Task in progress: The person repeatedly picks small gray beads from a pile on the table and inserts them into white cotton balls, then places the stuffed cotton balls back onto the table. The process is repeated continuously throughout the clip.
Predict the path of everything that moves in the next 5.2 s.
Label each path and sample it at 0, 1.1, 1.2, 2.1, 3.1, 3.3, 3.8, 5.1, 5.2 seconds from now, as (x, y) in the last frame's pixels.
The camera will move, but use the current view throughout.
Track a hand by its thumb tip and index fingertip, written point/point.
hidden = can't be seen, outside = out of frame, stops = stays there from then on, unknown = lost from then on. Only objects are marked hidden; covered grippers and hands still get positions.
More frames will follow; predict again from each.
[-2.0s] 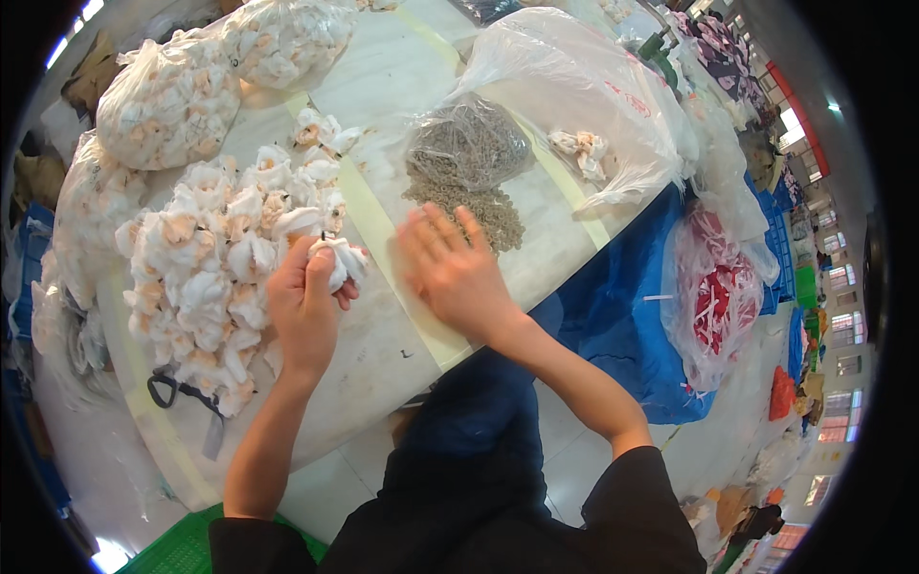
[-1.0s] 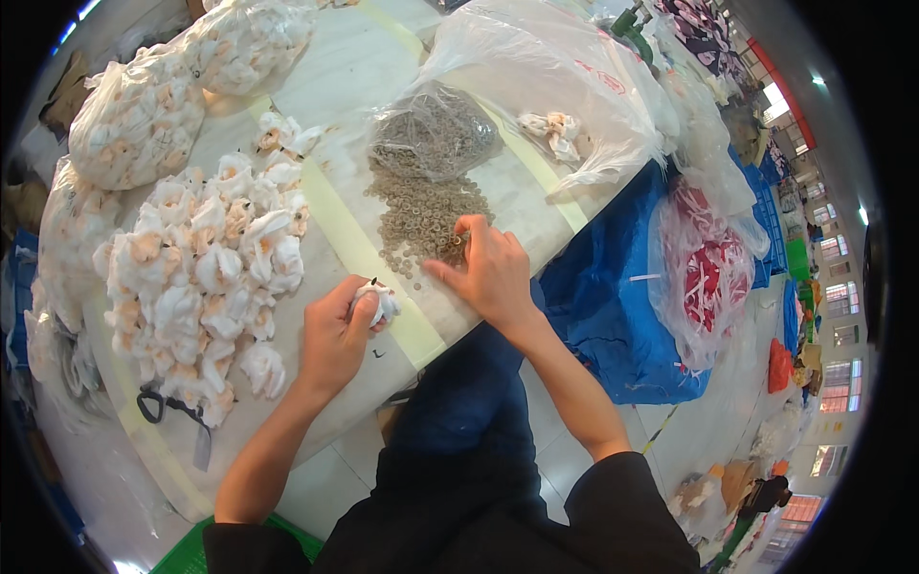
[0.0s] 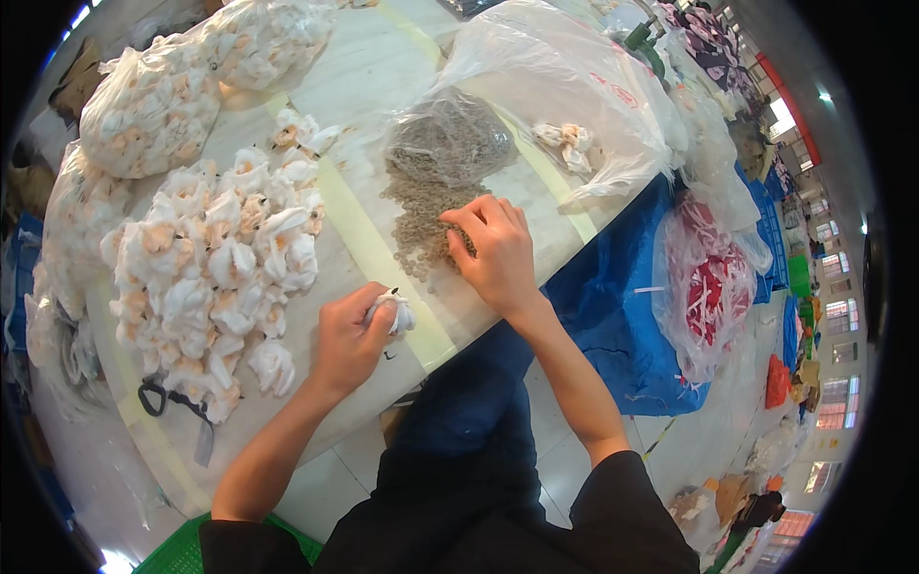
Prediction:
white fabric plush piece: (395, 313) (395, 312) (398, 311) (398, 314) (399, 342) (400, 342) (403, 348) (413, 303) (410, 304)
left hand: (388, 302)/(393, 311) (391, 303)/(396, 311) (390, 303)/(397, 312) (390, 305)/(398, 310) (408, 338)/(400, 338) (408, 341)/(401, 340) (412, 349)/(409, 345) (411, 327)/(399, 272) (409, 327)/(399, 274)
right hand: (451, 234)/(448, 224) (439, 228)/(443, 224) (444, 227)/(447, 223) (431, 244)/(434, 238) (425, 331)/(425, 324) (423, 332)/(430, 324) (423, 339)/(430, 333) (424, 307)/(428, 291) (424, 306)/(425, 294)

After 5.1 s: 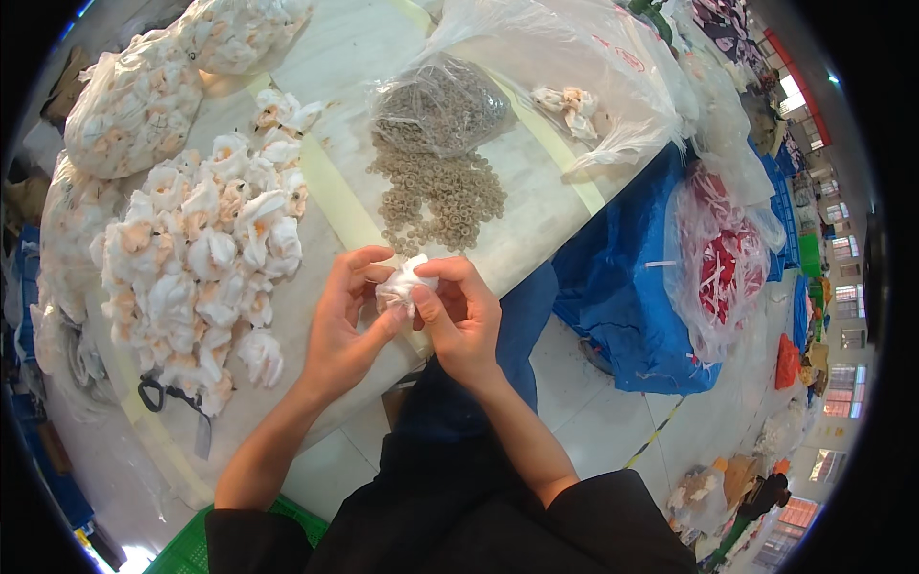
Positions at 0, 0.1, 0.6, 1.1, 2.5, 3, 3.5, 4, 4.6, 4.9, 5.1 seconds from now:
white fabric plush piece: (404, 284) (400, 286) (400, 289) (404, 290) (394, 335) (380, 316) stops
left hand: (402, 311)/(387, 252) (400, 310)/(388, 253) (394, 309)/(392, 260) (392, 306)/(402, 287) (404, 329)/(398, 325) (388, 317)/(388, 312) (393, 316)/(387, 314) (393, 315)/(390, 310) stops
right hand: (415, 288)/(419, 271) (415, 288)/(416, 274) (418, 280)/(416, 272) (415, 278)/(425, 269) (408, 316)/(417, 318) (433, 226)/(435, 218) (420, 214)/(422, 208) (401, 221)/(401, 208) (416, 214)/(417, 207) (410, 266)/(404, 264) (410, 287)/(400, 284)

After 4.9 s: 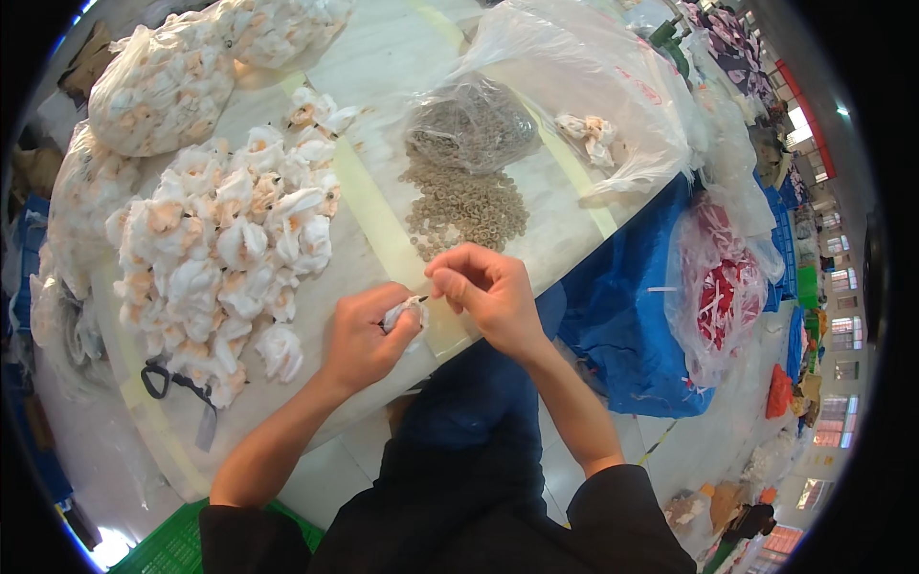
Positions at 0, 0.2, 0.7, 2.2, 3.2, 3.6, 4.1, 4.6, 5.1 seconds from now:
white fabric plush piece: (405, 316) (405, 317) (404, 316) (397, 316) (384, 313) (387, 281) (393, 239) (399, 197) (365, 180)
left hand: (412, 313)/(414, 308) (413, 315)/(415, 310) (411, 313)/(411, 311) (406, 315)/(407, 312) (393, 313)/(378, 314) (255, 255)/(250, 224) (239, 262)/(222, 231) (333, 259)/(329, 213) (360, 184)/(356, 157)
right hand: (437, 274)/(430, 271) (436, 294)/(425, 290) (448, 224)/(449, 215) (420, 307)/(423, 297) (401, 313)/(410, 303) (431, 291)/(432, 266) (467, 288)/(474, 278) (508, 273)/(509, 266) (503, 266)/(503, 270)

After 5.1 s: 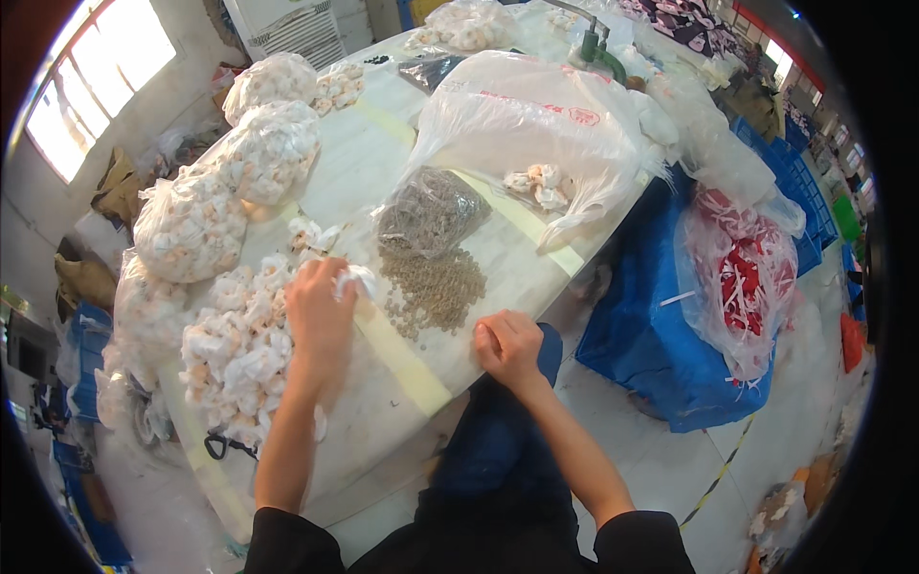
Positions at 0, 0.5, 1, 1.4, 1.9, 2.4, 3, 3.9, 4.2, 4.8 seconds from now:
white fabric plush piece: (350, 283) (235, 308) hidden hidden hidden hidden hidden hidden hidden hidden
white fabric plush piece: hidden hidden (552, 203) (533, 214) (419, 355) (420, 366) (426, 386) (419, 362) (411, 376) (412, 365)
left hand: (348, 287)/(341, 267) (235, 306)/(232, 299) (405, 377)/(406, 374) (408, 375)/(409, 372) (408, 382)/(407, 354) (412, 385)/(408, 357) (419, 404)/(418, 353) (405, 383)/(413, 377) (408, 377)/(414, 366) (401, 372)/(403, 353)
right hand: (482, 326)/(483, 330) (514, 294)/(511, 289) (545, 182)/(564, 166) (532, 225)/(526, 202) (418, 373)/(430, 345) (425, 374)/(430, 359) (435, 370)/(435, 369) (428, 357)/(440, 352) (416, 371)/(425, 367) (419, 371)/(426, 370)

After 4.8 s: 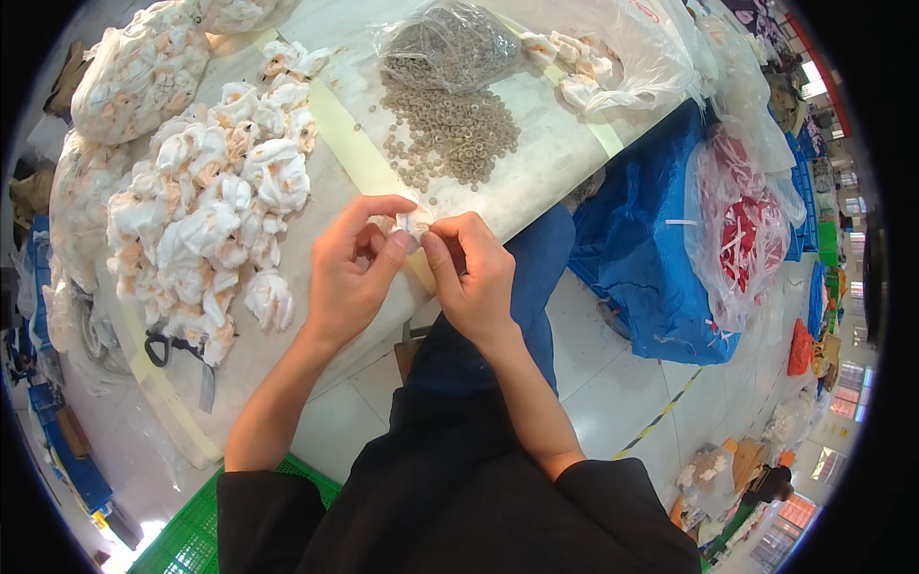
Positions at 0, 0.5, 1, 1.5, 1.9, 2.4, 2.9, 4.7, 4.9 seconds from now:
white fabric plush piece: (411, 227) (415, 257) (398, 272) (384, 255) stops
left hand: (399, 234)/(404, 208) (428, 261)/(423, 253) (411, 271)/(414, 261) (400, 251)/(397, 248) (399, 246)/(400, 246) (397, 246)/(397, 250) (396, 242)/(392, 253) (396, 244)/(398, 246) (393, 239)/(396, 243)
right hand: (424, 234)/(432, 235) (432, 246)/(435, 249) (417, 254)/(423, 260) (407, 238)/(415, 236) (404, 232)/(412, 232) (492, 162)/(492, 152) (468, 164)/(470, 155) (399, 110)/(399, 100) (408, 112)/(407, 106)

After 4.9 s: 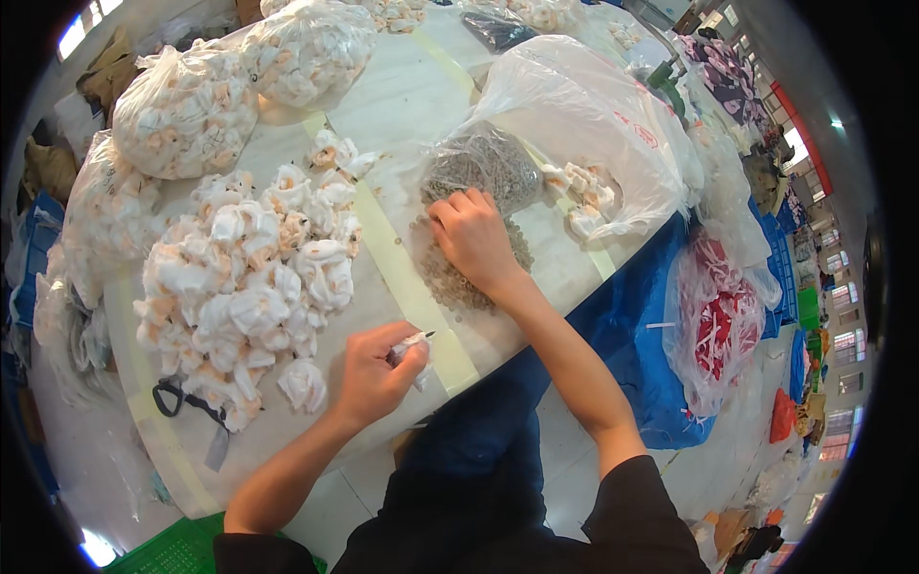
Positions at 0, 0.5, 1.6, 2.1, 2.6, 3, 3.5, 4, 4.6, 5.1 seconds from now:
left hand: (422, 346)/(421, 348) (419, 342)/(421, 351) (428, 352)/(429, 343) (429, 353)/(427, 349) (432, 361)/(429, 361) (422, 356)/(411, 369) (400, 338)/(390, 355) (409, 344)/(407, 354) (412, 345)/(412, 351) (416, 346)/(416, 353)
right hand: (437, 226)/(437, 221) (447, 233)/(447, 228) (446, 346)/(439, 329) (450, 348)/(443, 331) (447, 360)/(442, 343) (439, 345)/(444, 334) (457, 286)/(463, 275) (483, 281)/(487, 268) (466, 310)/(469, 301) (495, 306)/(500, 301)

